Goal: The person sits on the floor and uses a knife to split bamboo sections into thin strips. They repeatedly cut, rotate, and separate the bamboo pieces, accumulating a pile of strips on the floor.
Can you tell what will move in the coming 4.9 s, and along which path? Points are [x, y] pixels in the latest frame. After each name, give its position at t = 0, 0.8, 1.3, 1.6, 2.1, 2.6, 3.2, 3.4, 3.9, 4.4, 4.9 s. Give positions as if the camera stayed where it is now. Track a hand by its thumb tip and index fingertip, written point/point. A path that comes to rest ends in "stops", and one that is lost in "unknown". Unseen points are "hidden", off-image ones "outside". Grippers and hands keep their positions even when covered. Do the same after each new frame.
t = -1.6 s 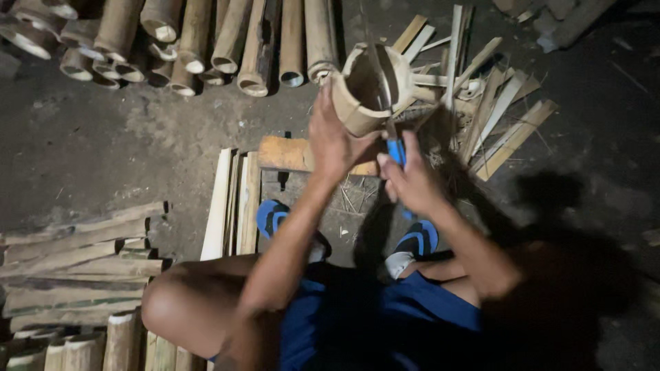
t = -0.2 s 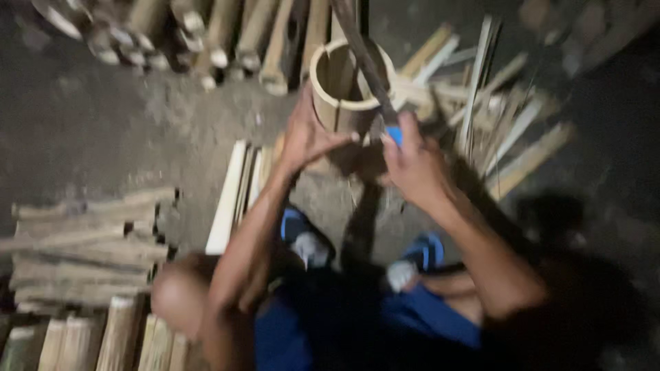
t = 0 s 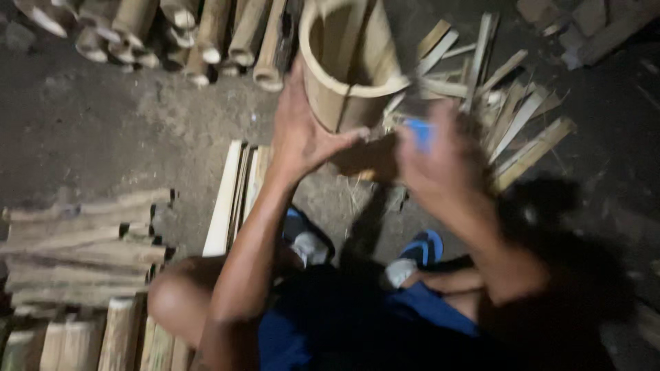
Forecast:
knife with blue handle: [408, 88] [398, 71] [390, 80] [378, 102] [437, 82] [423, 124] [383, 89] [387, 93] [376, 90] [403, 74] [431, 107]
thick pale bamboo section: [349, 72] [362, 78] [353, 81] [355, 82] [400, 70] [362, 93] [361, 105] [364, 103] [354, 100] [383, 83] [364, 96]
left hand: [360, 133]/[297, 61] [376, 119]/[321, 72] [378, 113]/[311, 62] [374, 125]/[313, 58] [418, 103]/[374, 39] [377, 135]/[331, 60] [355, 149]/[339, 69] [365, 145]/[345, 60] [367, 133]/[320, 63] [391, 117]/[343, 67] [365, 130]/[337, 58]
right hand: [407, 130]/[420, 108] [408, 115]/[416, 118] [402, 122]/[411, 126] [376, 140]/[383, 123] [441, 114]/[453, 113] [424, 177]/[433, 150] [406, 157]/[409, 123] [406, 157]/[410, 128] [383, 135]/[399, 108] [430, 132]/[436, 122] [432, 155]/[435, 140]

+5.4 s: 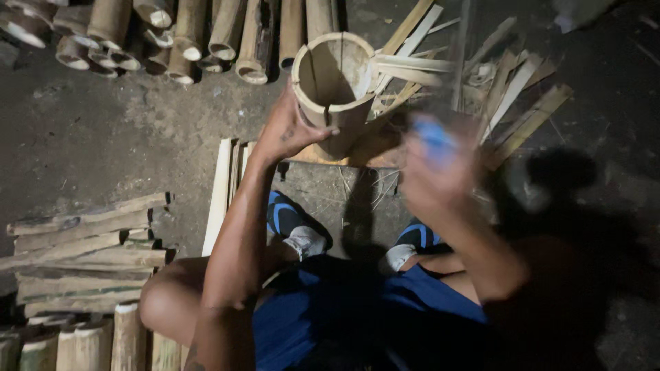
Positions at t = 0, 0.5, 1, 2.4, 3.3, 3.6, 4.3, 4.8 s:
knife with blue handle: [450, 98] [365, 81] [377, 76] [380, 136] [356, 169] stops
thick pale bamboo section: [335, 93] [341, 87] [345, 81] [324, 82] [315, 129] [306, 113] [283, 109] [319, 130]
bunch of split bamboo strips: hidden hidden hidden hidden hidden [331, 108] [382, 157] [374, 147]
left hand: [335, 134]/[312, 68] [346, 143]/[302, 70] [360, 123]/[308, 69] [345, 123]/[278, 86] [322, 37]/[330, 19] [327, 40]/[328, 34] [255, 49]/[245, 28] [361, 46]/[356, 14]
right hand: [391, 142]/[401, 124] [368, 129]/[381, 107] [380, 123]/[386, 126] [373, 171]/[390, 158] [300, 88]/[320, 50] [317, 101]/[340, 81] [377, 167]/[384, 142] [364, 112]/[395, 73]

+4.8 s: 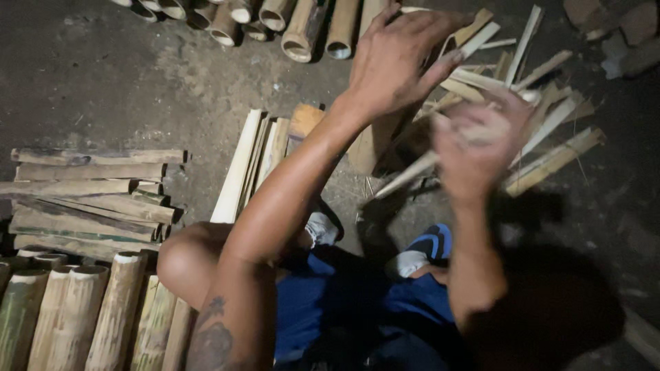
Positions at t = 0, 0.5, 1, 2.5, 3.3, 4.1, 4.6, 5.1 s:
thick pale bamboo section: [379, 129] [376, 119] [355, 112] [354, 113] [309, 92] [329, 92] [115, 82] [132, 52]
bunch of split bamboo strips: [433, 160] [402, 145] [393, 107] [392, 153] [475, 181] [426, 164] [433, 107] [255, 167]
left hand: [453, 51]/[457, 13] [421, 48]/[404, 46] [408, 39]/[386, 32] [371, 31]/[376, 4] [266, 6]/[269, 10] [378, 16]/[365, 13] [11, 42]/[24, 55] [71, 25]/[66, 27]
right hand: [433, 121]/[479, 87] [395, 101]/[408, 76] [391, 78]/[404, 51] [400, 96]/[423, 66] [481, 137]/[520, 113] [438, 147]/[468, 135] [435, 120]/[445, 114] [294, 87]/[292, 97]

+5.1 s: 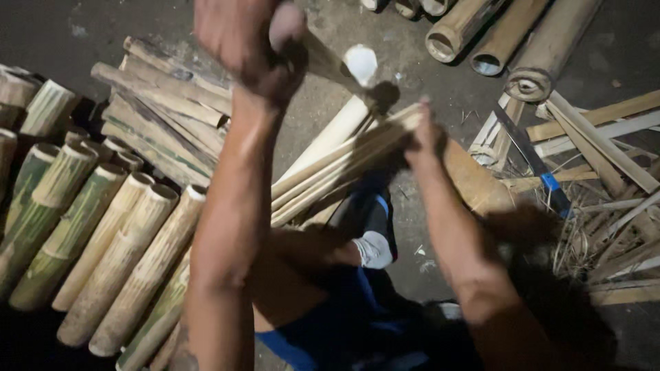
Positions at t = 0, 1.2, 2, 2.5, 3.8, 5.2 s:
knife with blue handle: [531, 157] [531, 157] [531, 157] [531, 157] [531, 157] [615, 221]
thick pale bamboo section: [328, 64] [544, 220] [571, 225] [620, 218] [630, 130] [637, 262]
bunch of split bamboo strips: [345, 165] [332, 177] stops
left hand: [285, 20]/[272, 9] outside/[646, 111] outside outside [581, 92]/[533, 78] [575, 216]/[585, 196]
right hand: [426, 101]/[416, 107] [657, 178]/[607, 178] outside/[633, 174] outside [478, 164]/[481, 155] [610, 287]/[646, 265]

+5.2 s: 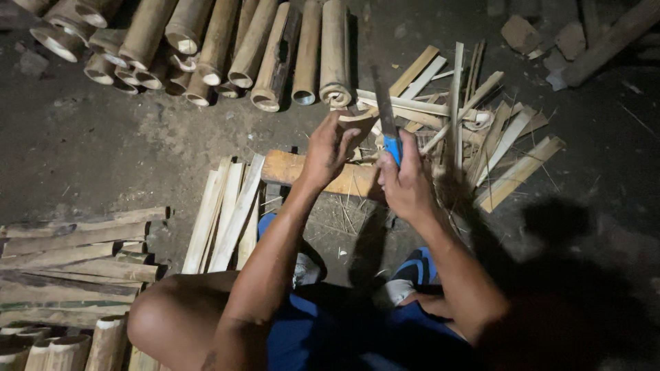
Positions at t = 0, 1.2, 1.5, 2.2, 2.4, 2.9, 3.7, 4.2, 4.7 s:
knife with blue handle: [387, 122] [365, 155] [371, 147] [342, 184] [318, 185] [298, 185] [376, 123] [371, 121] [379, 134]
thick pale bamboo section: [357, 124] [374, 126] [365, 134] [271, 135] [228, 126] [234, 210] [227, 215] stops
thick bamboo section with green patch: [335, 54] [335, 54] [335, 54] [335, 54] [335, 54] [335, 54] [329, 14] [335, 58] [333, 47]
left hand: [355, 129]/[348, 115] [372, 89]/[376, 85] [373, 102]/[380, 95] [281, 123]/[249, 94] [243, 138]/[211, 103] [243, 192]/[219, 170] [353, 86]/[315, 71] [337, 121]/[316, 125] [336, 115]/[328, 110]
right hand: [385, 152]/[392, 129] [377, 177]/[375, 169] [378, 168]/[385, 160] [351, 217]/[353, 210] [330, 216]/[333, 211] [314, 212]/[316, 209] [366, 171]/[372, 162] [361, 163]/[363, 159] [372, 166]/[372, 158]

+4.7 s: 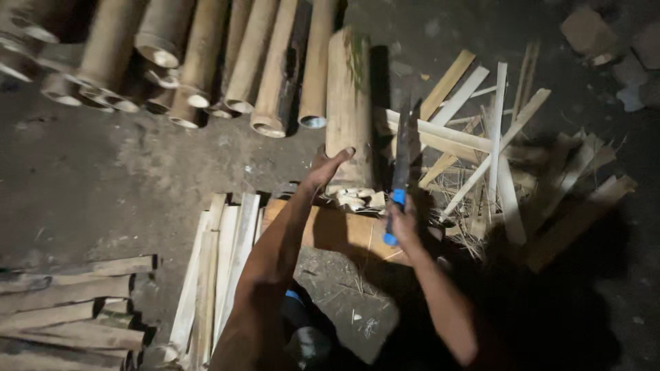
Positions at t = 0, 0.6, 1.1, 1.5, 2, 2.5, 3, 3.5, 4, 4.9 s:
knife with blue handle: [401, 170] [427, 254] [423, 267] [474, 298] [442, 278] [428, 239] [566, 189] [444, 275] [429, 292] [415, 282]
thick bamboo section with green patch: [349, 108] [394, 245] [387, 307] [410, 316] [417, 318] [427, 318] [504, 325] [402, 311] [398, 322] [392, 320]
left hand: [349, 150]/[340, 139] [379, 254]/[334, 181] [359, 299]/[346, 207] [402, 293]/[349, 215] [405, 294]/[349, 219] [408, 292]/[352, 210] [484, 281]/[452, 235] [413, 295]/[331, 206] [386, 306]/[349, 211] [387, 300]/[350, 208]
right hand: [391, 202]/[391, 192] [414, 265]/[426, 237] [450, 362]/[466, 334] outside/[499, 350] [462, 362]/[472, 334] [429, 305]/[441, 290] [551, 255]/[561, 258] [452, 368]/[453, 339] outside/[471, 350] [438, 368]/[452, 332]

